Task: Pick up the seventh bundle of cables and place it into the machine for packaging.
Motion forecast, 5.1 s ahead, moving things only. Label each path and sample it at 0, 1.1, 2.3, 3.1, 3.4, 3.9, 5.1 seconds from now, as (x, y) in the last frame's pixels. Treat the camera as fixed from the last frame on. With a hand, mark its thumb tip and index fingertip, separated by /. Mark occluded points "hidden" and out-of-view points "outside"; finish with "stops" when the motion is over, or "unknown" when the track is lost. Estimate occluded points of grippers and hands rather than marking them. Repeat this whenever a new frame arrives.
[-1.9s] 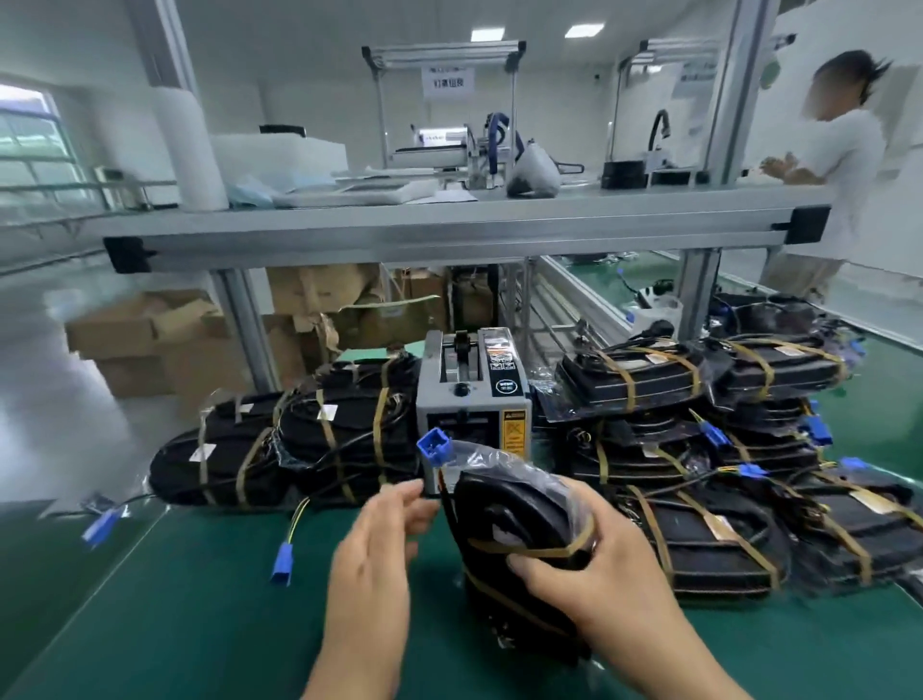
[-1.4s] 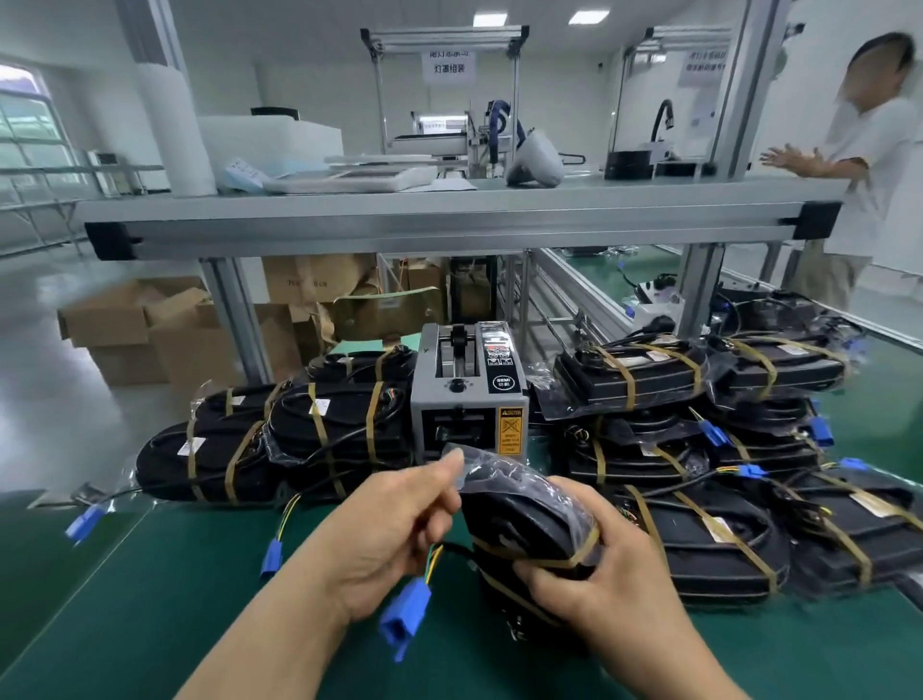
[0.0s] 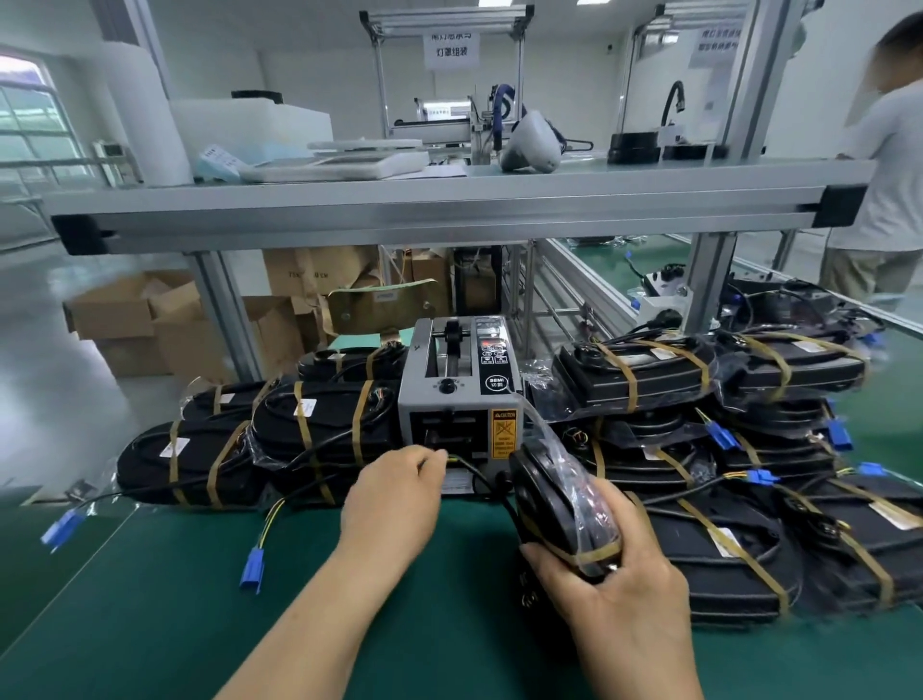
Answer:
black tail light bundle with rubber bands and blue connector: (562, 522) (556, 537) (538, 557) stops
left hand: (436, 444)/(440, 474) (440, 429)/(426, 441) (512, 496)/(512, 513) (517, 481)/(511, 499) (521, 483)/(511, 500) (525, 484)/(508, 498) (517, 478)/(511, 499)
right hand: (514, 568)/(559, 481) (514, 569)/(564, 490) (581, 479)/(525, 463) (582, 483)/(535, 461) stops

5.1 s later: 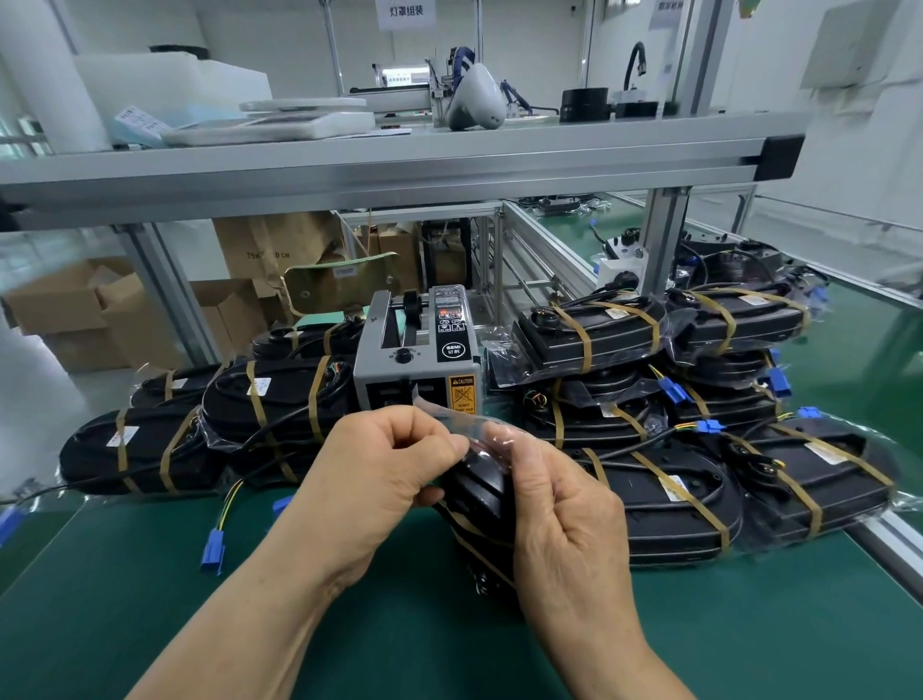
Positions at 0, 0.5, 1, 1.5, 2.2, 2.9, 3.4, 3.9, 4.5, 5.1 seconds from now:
black tail light bundle with rubber bands and blue connector: (487, 512) (489, 514) (486, 511) (479, 511) (512, 541) (487, 535) (488, 530) (486, 531) (479, 533) (493, 535)
left hand: (467, 439)/(459, 458) (478, 448)/(463, 459) (462, 437)/(463, 442) (492, 460)/(447, 417) (527, 651)/(512, 545) (528, 674)/(504, 561) (416, 441)/(420, 469) (403, 401)/(408, 406) (410, 402)/(415, 410) (448, 460)/(449, 483)
right hand: (524, 438)/(481, 417) (523, 437)/(471, 427) (523, 433)/(473, 413) (529, 431)/(477, 422) (492, 637)/(566, 518) (528, 525)/(527, 483) (500, 560)/(528, 580) (488, 560)/(515, 572) (490, 560)/(513, 578) (511, 553)/(531, 579)

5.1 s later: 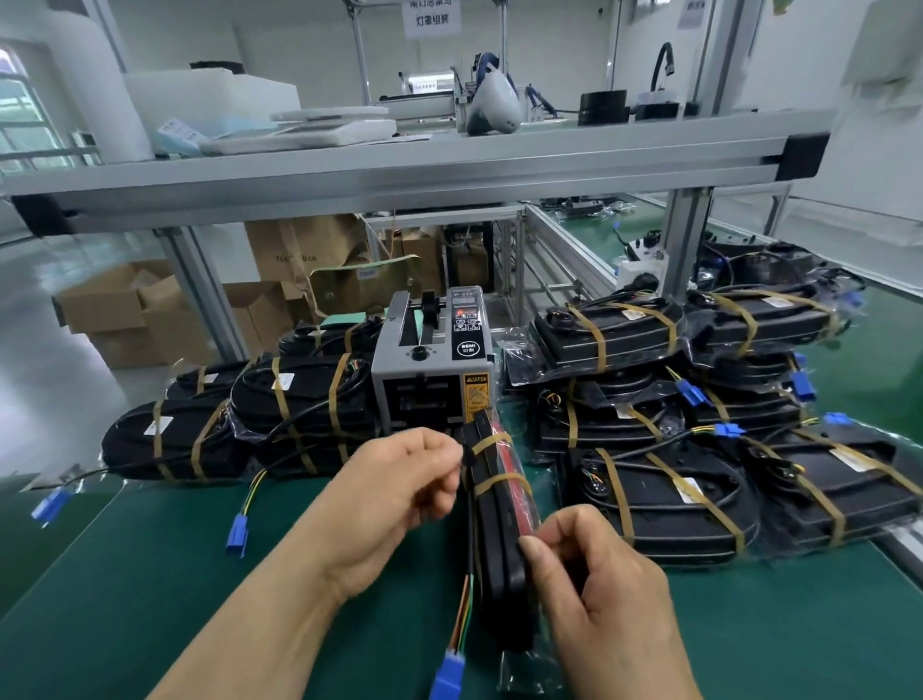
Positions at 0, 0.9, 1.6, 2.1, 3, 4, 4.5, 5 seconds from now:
left hand: (458, 454)/(457, 475) (504, 506)/(491, 524) (483, 508)/(476, 529) (488, 510)/(484, 512) (496, 509)/(517, 507) (499, 492)/(501, 503) (500, 509)/(526, 486) (510, 505)/(535, 480)
right hand: (517, 545)/(536, 571) (520, 530)/(530, 569) (509, 533)/(517, 558) (514, 535)/(518, 558) (528, 535)/(531, 559) (532, 534)/(537, 561) (539, 536)/(544, 569) (541, 534)/(545, 559)

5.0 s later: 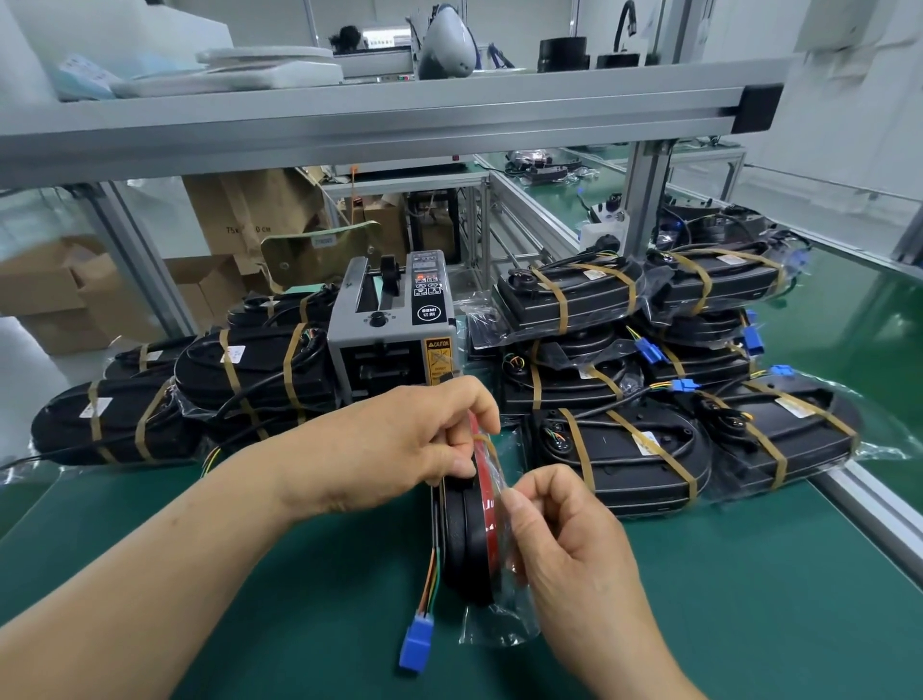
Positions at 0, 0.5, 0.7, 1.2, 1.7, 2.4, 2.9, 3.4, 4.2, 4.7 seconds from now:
left hand: (472, 466)/(495, 439) (471, 469)/(497, 442) (471, 468)/(498, 441) (475, 466)/(496, 440) (477, 465)/(502, 440) (484, 474)/(509, 437) (479, 470)/(478, 437) (483, 488)/(470, 433) (517, 561)/(465, 461) (370, 371)/(383, 382)
right hand: (503, 492)/(507, 515) (500, 492)/(508, 522) (500, 493)/(508, 521) (501, 493)/(505, 520) (499, 491)/(506, 516) (501, 491)/(509, 523) (503, 493)/(510, 522) (499, 493)/(507, 519) (518, 500)/(530, 532) (501, 492)/(511, 515)

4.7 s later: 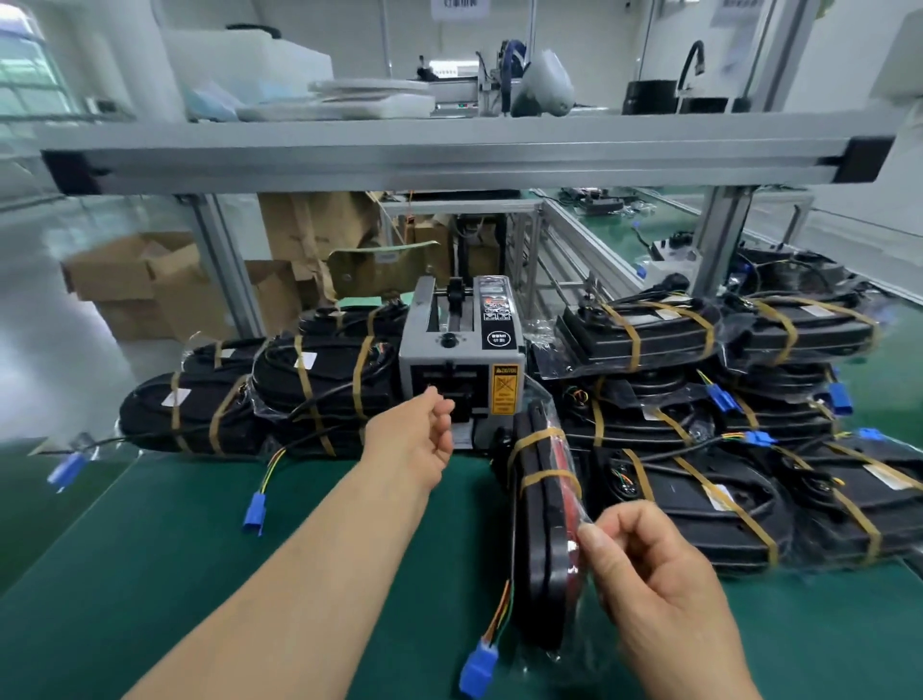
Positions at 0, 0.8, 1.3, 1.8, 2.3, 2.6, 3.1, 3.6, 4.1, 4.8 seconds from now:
left hand: (436, 390)/(449, 403) (557, 499)/(546, 509) (547, 507)/(540, 522) (544, 503)/(529, 520) (555, 478)/(525, 493) (546, 523)/(532, 487) (571, 553)/(539, 500) (569, 560)/(555, 519) (444, 385)/(447, 397) (504, 410)/(506, 418)
right hand: (575, 532)/(587, 558) (561, 523)/(575, 551) (559, 523)/(572, 553) (556, 523)/(570, 552) (558, 522)/(572, 553) (570, 521)/(580, 552) (532, 473)/(571, 469) (530, 371)/(534, 402) (529, 370)/(543, 408) (523, 374)/(527, 410)

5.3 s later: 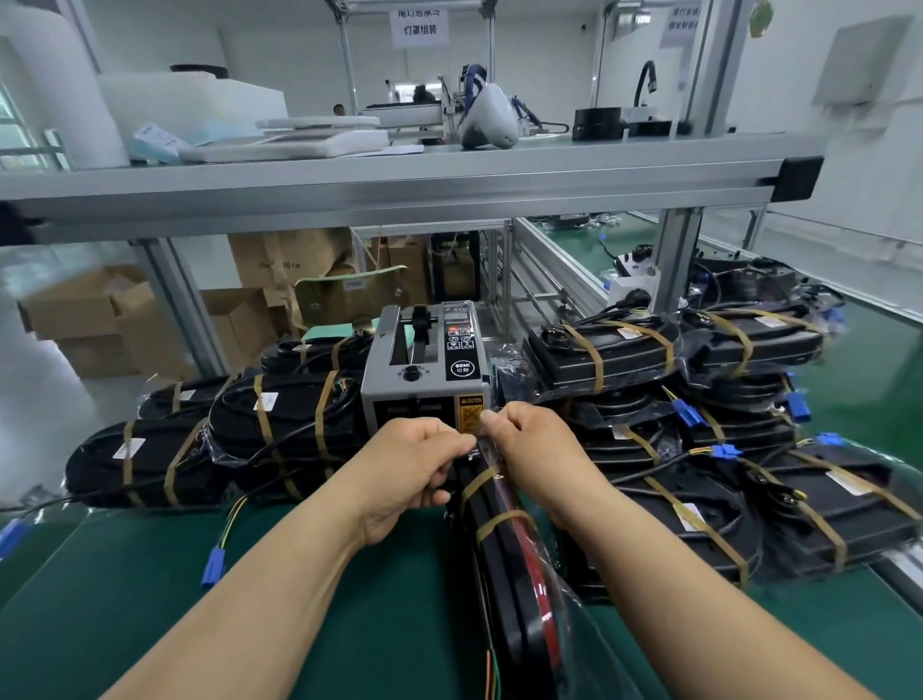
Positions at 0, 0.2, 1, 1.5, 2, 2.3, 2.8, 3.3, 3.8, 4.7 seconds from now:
black tail light bundle with rubber bands and blue connector: (511, 570) (511, 570) (504, 567) (523, 583) (482, 550) (518, 538) (539, 531) (536, 555) (530, 556) (525, 559)
left hand: (474, 439)/(464, 451) (477, 442)/(469, 451) (473, 432)/(473, 447) (452, 438)/(485, 455) (441, 429)/(492, 465) (403, 426)/(455, 461) (414, 422)/(415, 428) (507, 464)/(509, 495) (519, 473)/(515, 501) (528, 485)/(518, 479)
right hand: (481, 406)/(488, 441) (484, 408)/(493, 441) (484, 408)/(491, 442) (453, 445)/(490, 469) (478, 473)/(444, 427) (506, 527)/(528, 437) (512, 554)/(545, 472) (610, 517)/(547, 463) (610, 523)/(535, 467) (597, 537)/(526, 469)

